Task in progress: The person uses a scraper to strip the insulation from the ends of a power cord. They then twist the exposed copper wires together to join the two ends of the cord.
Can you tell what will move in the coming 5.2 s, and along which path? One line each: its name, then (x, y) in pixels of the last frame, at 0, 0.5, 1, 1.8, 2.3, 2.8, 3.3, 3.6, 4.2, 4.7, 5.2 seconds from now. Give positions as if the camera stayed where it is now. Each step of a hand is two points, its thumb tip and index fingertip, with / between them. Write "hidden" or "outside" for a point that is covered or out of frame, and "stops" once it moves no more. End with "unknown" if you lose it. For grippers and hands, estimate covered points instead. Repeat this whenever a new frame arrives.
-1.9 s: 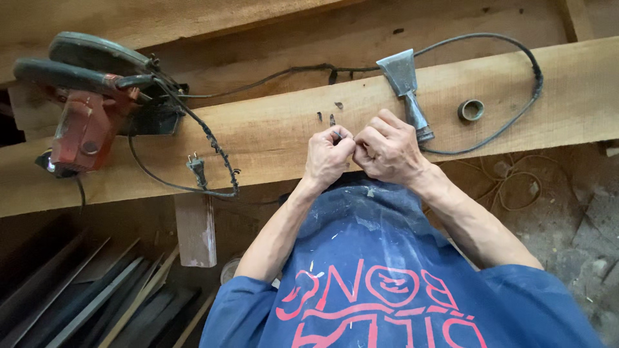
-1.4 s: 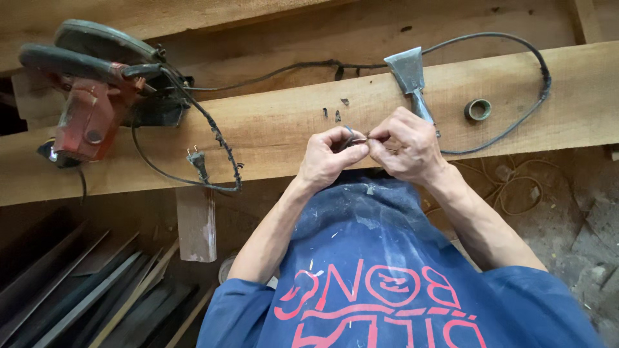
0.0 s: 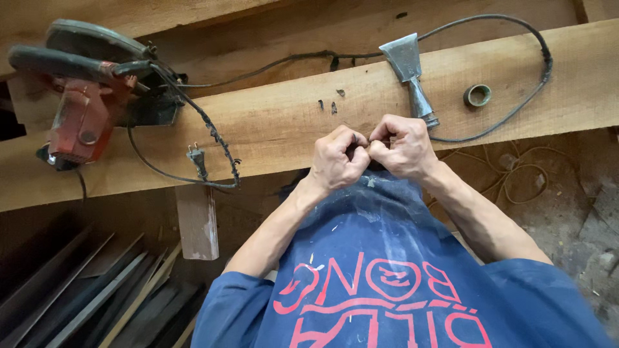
dark cord with stripped copper end: (353, 148) (350, 136) (339, 125) (337, 131) (342, 127) (350, 133) (341, 128) (343, 133) (312, 117) (343, 127) (336, 120)
left hand: (360, 144)/(363, 143) (362, 139)/(361, 135) (350, 124)/(349, 125) (351, 132)/(349, 130) (356, 132)/(355, 138) (361, 139)/(358, 134) (356, 132)/(358, 135) (355, 138)/(352, 136) (329, 116)/(332, 120) (355, 131)/(353, 128) (353, 123)/(353, 125)
right hand: (373, 141)/(377, 141) (378, 134)/(380, 132) (407, 106)/(417, 91) (358, 129)/(365, 127) (366, 136)/(362, 126) (368, 130)/(370, 138) (359, 137)/(360, 128) (362, 131)/(369, 132) (432, 86)/(426, 75) (367, 119)/(369, 132) (381, 119)/(371, 111)

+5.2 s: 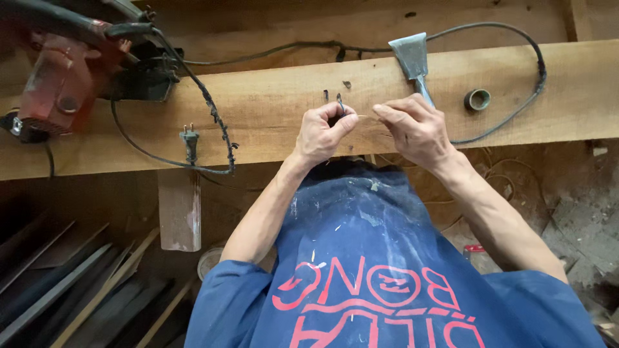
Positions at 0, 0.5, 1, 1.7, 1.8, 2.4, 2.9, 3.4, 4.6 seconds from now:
dark cord with stripped copper end: (338, 114) (347, 120) (345, 114) (348, 108) (350, 109) (354, 118) (356, 116) (352, 116) (359, 109)
left hand: (355, 118)/(354, 121) (362, 123)/(361, 119) (360, 120)/(358, 116) (364, 114)/(365, 113) (365, 116)/(367, 116) (369, 121)/(367, 115) (371, 122)/(369, 117) stops
right hand: (383, 117)/(376, 108) (370, 109)/(373, 119) (374, 117)/(380, 106) (383, 113)/(379, 102) (387, 110)/(374, 104) (383, 111)/(380, 126) (377, 123)/(384, 116) (388, 119)/(391, 103) (374, 116)/(382, 119)

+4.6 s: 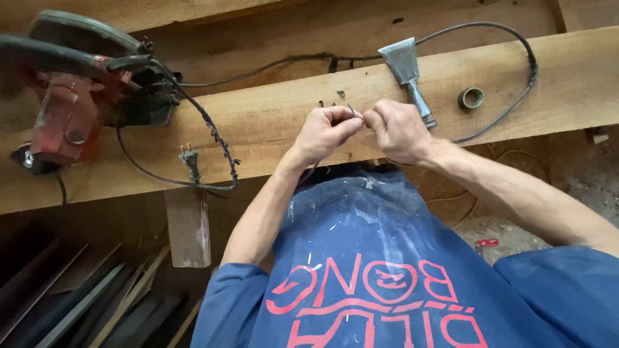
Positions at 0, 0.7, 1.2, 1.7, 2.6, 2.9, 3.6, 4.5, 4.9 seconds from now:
wide-bladed metal scraper: (408, 81) (408, 81) (408, 81) (408, 81) (404, 77) (424, 75) (440, 73) (413, 88) (417, 100)
left hand: (360, 122)/(360, 124) (361, 122)/(359, 116) (357, 122)/(359, 125) (364, 111)/(365, 112) (350, 111)/(353, 102) (358, 107)/(354, 104) (356, 113)/(349, 108) (348, 109)/(345, 105) (348, 112)/(346, 108)
right hand: (365, 120)/(373, 122) (373, 109)/(372, 124) (362, 122)/(369, 118) (390, 95)/(393, 92) (397, 113)/(423, 78) (430, 95)/(416, 78) (452, 84)/(464, 59) (401, 75)/(422, 67) (427, 88)/(447, 84)

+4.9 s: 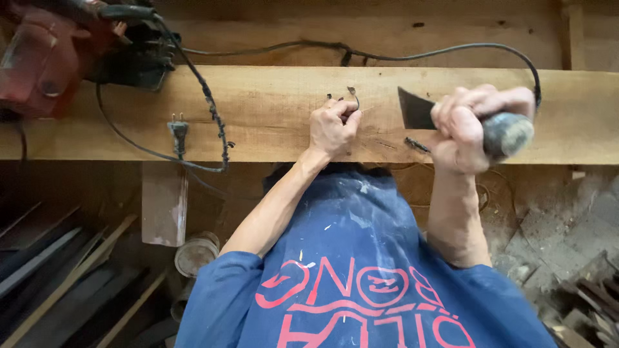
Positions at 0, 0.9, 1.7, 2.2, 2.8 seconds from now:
wide-bladed metal scraper: (455, 121) (466, 90) (443, 95) (443, 95) (412, 69)
dark cord with stripped copper end: (349, 111) (354, 110) (327, 148) stops
long black taped power cord: (481, 44) (481, 44) (509, 99) (426, 185) (421, 186)
left hand: (359, 114)/(358, 110) (364, 113)/(355, 104) (430, 157)/(438, 149) (381, 144)/(384, 129) (366, 134)/(375, 156)
right hand: (451, 108)/(472, 108) (405, 83)/(405, 69) (440, 137)/(441, 130) (403, 68)/(399, 62) (382, 54)/(376, 33)

